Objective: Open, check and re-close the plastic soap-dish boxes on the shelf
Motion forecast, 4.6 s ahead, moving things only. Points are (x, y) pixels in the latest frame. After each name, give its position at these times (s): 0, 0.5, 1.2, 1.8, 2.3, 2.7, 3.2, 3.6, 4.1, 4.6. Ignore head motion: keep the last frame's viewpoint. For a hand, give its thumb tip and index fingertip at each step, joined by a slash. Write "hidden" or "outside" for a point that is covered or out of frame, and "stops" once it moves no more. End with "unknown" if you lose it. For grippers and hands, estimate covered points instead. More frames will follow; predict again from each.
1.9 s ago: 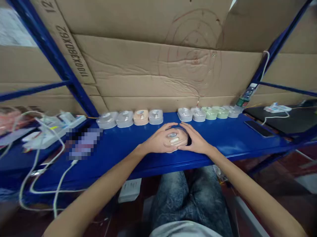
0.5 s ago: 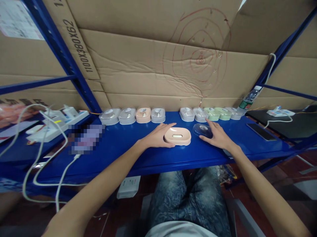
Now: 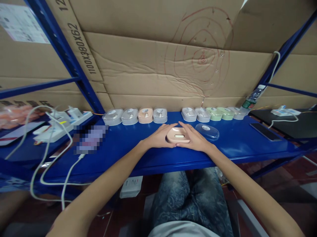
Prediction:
peach slotted soap dish: (177, 136) (178, 136) (180, 133) (190, 124) (188, 129) (185, 131) (188, 127) (184, 127) (179, 131) (178, 133)
cream soap dish base: hidden hidden (177, 142) (171, 129) (168, 127) (167, 127) (169, 128) (176, 136) (177, 140) (177, 142)
left hand: (176, 146)/(179, 124) (177, 147)/(177, 123) (176, 146)/(176, 121) (173, 138)/(168, 127) (171, 136)/(160, 125) (172, 137)/(160, 124) (171, 137)/(164, 125) (175, 145)/(175, 121) (174, 145)/(176, 122) (173, 145)/(173, 121)
right hand: (176, 146)/(177, 122) (178, 145)/(178, 124) (179, 139)/(180, 123) (187, 127)/(194, 119) (183, 132)/(192, 125) (183, 137)/(188, 126) (185, 132)/(190, 122) (184, 136)/(186, 122) (180, 141)/(181, 125) (180, 143)/(179, 127)

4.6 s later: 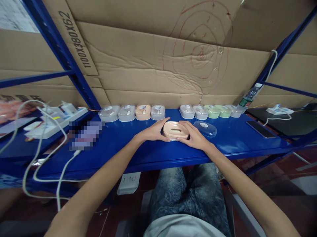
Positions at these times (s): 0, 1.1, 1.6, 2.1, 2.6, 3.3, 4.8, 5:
peach slotted soap dish: (176, 130) (176, 132) (181, 132) (179, 133) (179, 134) (180, 134) (236, 121) (238, 120)
clear plastic lid: (205, 129) (202, 127) (198, 124) (181, 131) (179, 132) (180, 131) (236, 119) (238, 117)
left hand: (171, 142)/(171, 118) (173, 141)/(174, 124) (176, 143)/(175, 119) (177, 144)/(176, 119) (176, 145)/(177, 124) (177, 145)/(179, 123) (167, 125)/(163, 111) (166, 125)/(162, 111)
right hand: (178, 140)/(177, 124) (199, 131)/(201, 118) (200, 129)/(199, 118) (182, 140)/(177, 128) (183, 141)/(178, 129) (182, 141)/(178, 129) (236, 123)/(244, 118) (237, 122)/(245, 117)

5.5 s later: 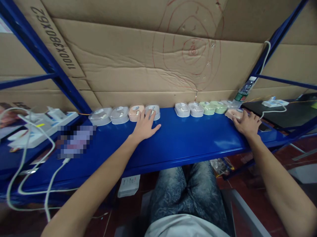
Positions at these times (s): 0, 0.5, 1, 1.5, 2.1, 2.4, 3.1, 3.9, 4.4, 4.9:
grey slotted soap dish: (153, 113) (158, 120) (177, 130) (174, 133) (174, 133) (174, 134) (174, 133) (173, 133) (174, 130) (182, 122)
clear plastic lid: (153, 109) (158, 117) (176, 127) (174, 129) (174, 130) (173, 130) (201, 126) stops
cream soap dish base: hidden hidden hidden hidden hidden hidden hidden hidden (173, 139) (169, 129)
left hand: (160, 124)/(156, 111) (163, 126)/(162, 121) (170, 138)/(175, 131) (173, 141)/(175, 123) (174, 143)/(173, 118) (174, 143)/(171, 117) (171, 143)/(171, 119) (170, 144)/(172, 119) (170, 145)/(171, 118) (170, 137)/(166, 115)
right hand: (234, 116)/(244, 111) (226, 119)/(231, 111) (185, 142)/(184, 121) (176, 142)/(173, 125) (177, 140)/(174, 125) (178, 136)/(174, 124) (203, 131)/(203, 120) (175, 144)/(172, 124) (174, 138)/(172, 125) (181, 129)/(184, 117)

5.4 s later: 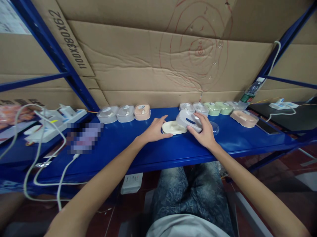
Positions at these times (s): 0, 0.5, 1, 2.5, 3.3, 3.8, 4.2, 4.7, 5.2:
grey slotted soap dish: (189, 121) (188, 123) (185, 124) (180, 131) stops
clear plastic lid: (212, 127) (212, 127) (212, 127) (212, 127) (212, 127) (212, 127) (206, 126) (187, 124) (179, 130)
cream soap dish base: (174, 128) (179, 134) (178, 135) (179, 140) hidden hidden hidden hidden hidden
left hand: (173, 136)/(169, 116) (175, 144)/(175, 117) (175, 143)/(176, 120) stops
right hand: (188, 127)/(193, 114) (188, 128)/(191, 115) (185, 132)/(187, 118) (181, 141)/(179, 123) (181, 142)/(179, 125) (191, 128)/(191, 114) (202, 132)/(201, 121) (186, 134)/(183, 119) (180, 140)/(176, 126)

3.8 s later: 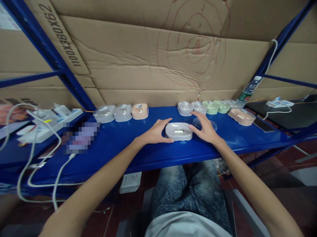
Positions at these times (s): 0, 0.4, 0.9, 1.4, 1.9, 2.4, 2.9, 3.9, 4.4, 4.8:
grey slotted soap dish: (179, 132) (179, 132) (180, 133) (179, 132) (179, 132) (179, 132) (178, 132) (194, 125) (221, 121) (224, 118)
clear plastic lid: (206, 124) (203, 125) (183, 123) (176, 129) (177, 129) (177, 130) (177, 129) (194, 123) (222, 119) (224, 115)
right hand: (188, 127)/(189, 113) (200, 131)/(199, 119) (183, 132)/(181, 117) (177, 139)/(174, 125) (178, 140)/(173, 125) (177, 140)/(171, 126) (177, 140)/(171, 126) (191, 128)/(193, 117) (218, 122)/(230, 116) (220, 119)/(232, 112)

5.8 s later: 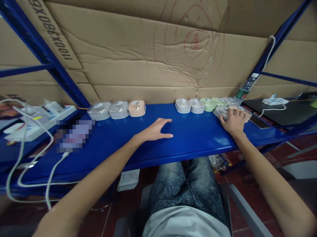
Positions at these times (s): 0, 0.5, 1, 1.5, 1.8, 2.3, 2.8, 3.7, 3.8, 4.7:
peach slotted soap dish: (137, 109) (137, 109) (137, 109) (137, 109) (137, 109) (142, 109) (157, 114) (177, 130) stops
clear plastic lid: (137, 105) (137, 105) (137, 105) (137, 105) (137, 105) (142, 106) (157, 111) (177, 127) (178, 127) (199, 120)
left hand: (174, 136)/(174, 121) (174, 135)/(174, 121) (170, 128)/(168, 118) (154, 119)/(146, 107) (154, 120)/(144, 108) (156, 119)/(147, 109) (159, 120)/(155, 112) (175, 139)/(177, 120) (175, 140)/(176, 119) (172, 141)/(174, 122)
right hand: (221, 115)/(229, 110) (221, 115)/(229, 110) (221, 115)/(230, 110) (221, 115)/(230, 110) (221, 115)/(230, 110) (221, 115)/(230, 110) (219, 116)/(229, 108) (181, 139)/(176, 123) (181, 138)/(176, 123) (197, 124)/(200, 115)

